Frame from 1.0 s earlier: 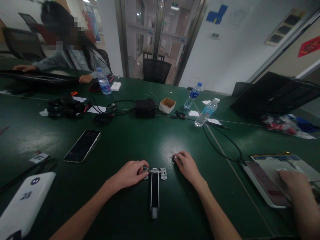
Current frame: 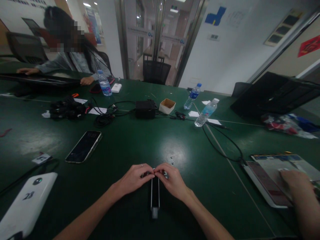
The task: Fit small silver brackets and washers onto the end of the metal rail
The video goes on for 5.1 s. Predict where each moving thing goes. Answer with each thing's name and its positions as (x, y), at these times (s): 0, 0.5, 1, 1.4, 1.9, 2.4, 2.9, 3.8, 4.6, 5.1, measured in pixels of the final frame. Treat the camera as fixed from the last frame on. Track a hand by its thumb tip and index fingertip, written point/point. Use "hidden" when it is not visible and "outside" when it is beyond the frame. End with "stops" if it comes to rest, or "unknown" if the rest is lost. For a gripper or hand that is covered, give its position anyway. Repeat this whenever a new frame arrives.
small silver washer: (173, 163) hidden hidden hidden (173, 164) (165, 170) hidden hidden hidden hidden
left hand: (153, 176)/(155, 176) (147, 172)/(149, 170) (146, 173)/(149, 173) stops
right hand: (156, 173)/(154, 173) (162, 170)/(161, 169) (165, 173)/(164, 174) (164, 173)/(162, 174) (174, 165)/(172, 162) (168, 173)/(165, 172) (165, 174)/(164, 174) (164, 169)/(162, 172) (164, 168)/(163, 175) (171, 162)/(167, 157)

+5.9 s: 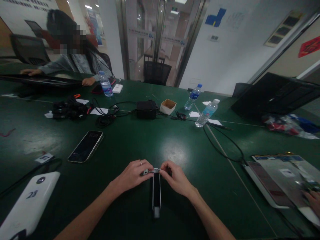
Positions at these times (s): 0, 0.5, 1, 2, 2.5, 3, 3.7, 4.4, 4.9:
left hand: (153, 174)/(154, 172) (153, 177)/(155, 177) (153, 176)/(155, 176) (147, 173)/(149, 172) (147, 173)/(149, 173) (147, 172)/(150, 172) (147, 170)/(151, 170) stops
right hand: (161, 170)/(162, 172) (155, 178)/(157, 179) (157, 175)/(156, 177) (165, 172)/(164, 174) stops

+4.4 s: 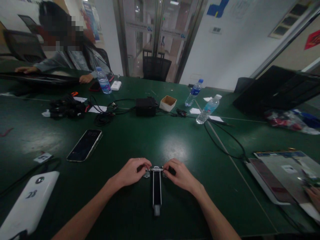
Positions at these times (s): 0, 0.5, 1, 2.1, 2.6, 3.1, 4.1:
metal rail with black channel: (157, 190) (157, 190) (157, 190) (156, 188) (162, 192) (186, 155) hidden
small silver bracket: (147, 173) (148, 173) (147, 173) (149, 173) (154, 178) (180, 148) (196, 128)
small silver bracket: (165, 174) (165, 174) (165, 174) (165, 172) (170, 171) (189, 146) hidden
left hand: (145, 167)/(151, 167) (146, 168)/(152, 168) (147, 167)/(152, 167) (149, 169)/(151, 167) (152, 174)/(154, 171) stops
right hand: (166, 171)/(164, 172) (166, 171)/(164, 171) (166, 171)/(164, 171) (166, 171)/(164, 170) (158, 189)/(153, 172) (189, 155)/(182, 144) (199, 131)/(197, 126)

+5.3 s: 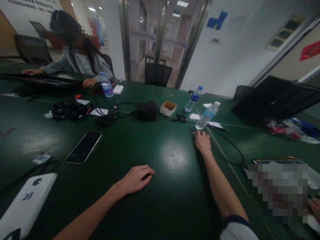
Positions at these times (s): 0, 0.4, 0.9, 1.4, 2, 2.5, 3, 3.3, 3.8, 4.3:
right hand: (199, 137)/(197, 132) (199, 137)/(196, 132) (199, 138)/(196, 132) (199, 138)/(195, 132) (196, 135)/(202, 132) (196, 132)/(204, 132) unknown

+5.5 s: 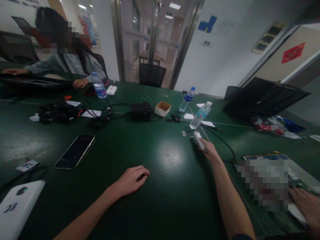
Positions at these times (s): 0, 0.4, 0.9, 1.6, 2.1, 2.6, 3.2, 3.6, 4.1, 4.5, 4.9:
metal rail with black channel: (199, 141) (200, 141) (201, 140) (202, 139) (201, 141) (186, 152) (151, 191) stops
right hand: (199, 139)/(198, 141) (199, 139)/(198, 141) (201, 140)/(199, 142) (200, 143)/(203, 138) (200, 143)/(203, 139) (184, 153)/(186, 152) (180, 148)/(182, 146) (190, 136)/(194, 134) (188, 131)/(195, 128) (187, 131)/(187, 129) (179, 133)/(180, 128)

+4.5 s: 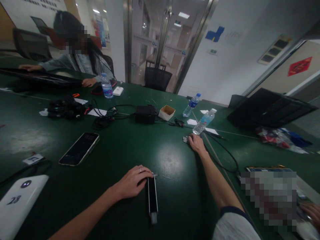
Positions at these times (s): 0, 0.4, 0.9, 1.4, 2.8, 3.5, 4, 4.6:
right hand: (190, 137)/(190, 135) (182, 138)/(183, 133) (173, 160)/(172, 152) (187, 142)/(191, 138) (183, 167)/(181, 168) (168, 171)/(165, 172) (162, 175)/(159, 175) (157, 177)/(154, 173)

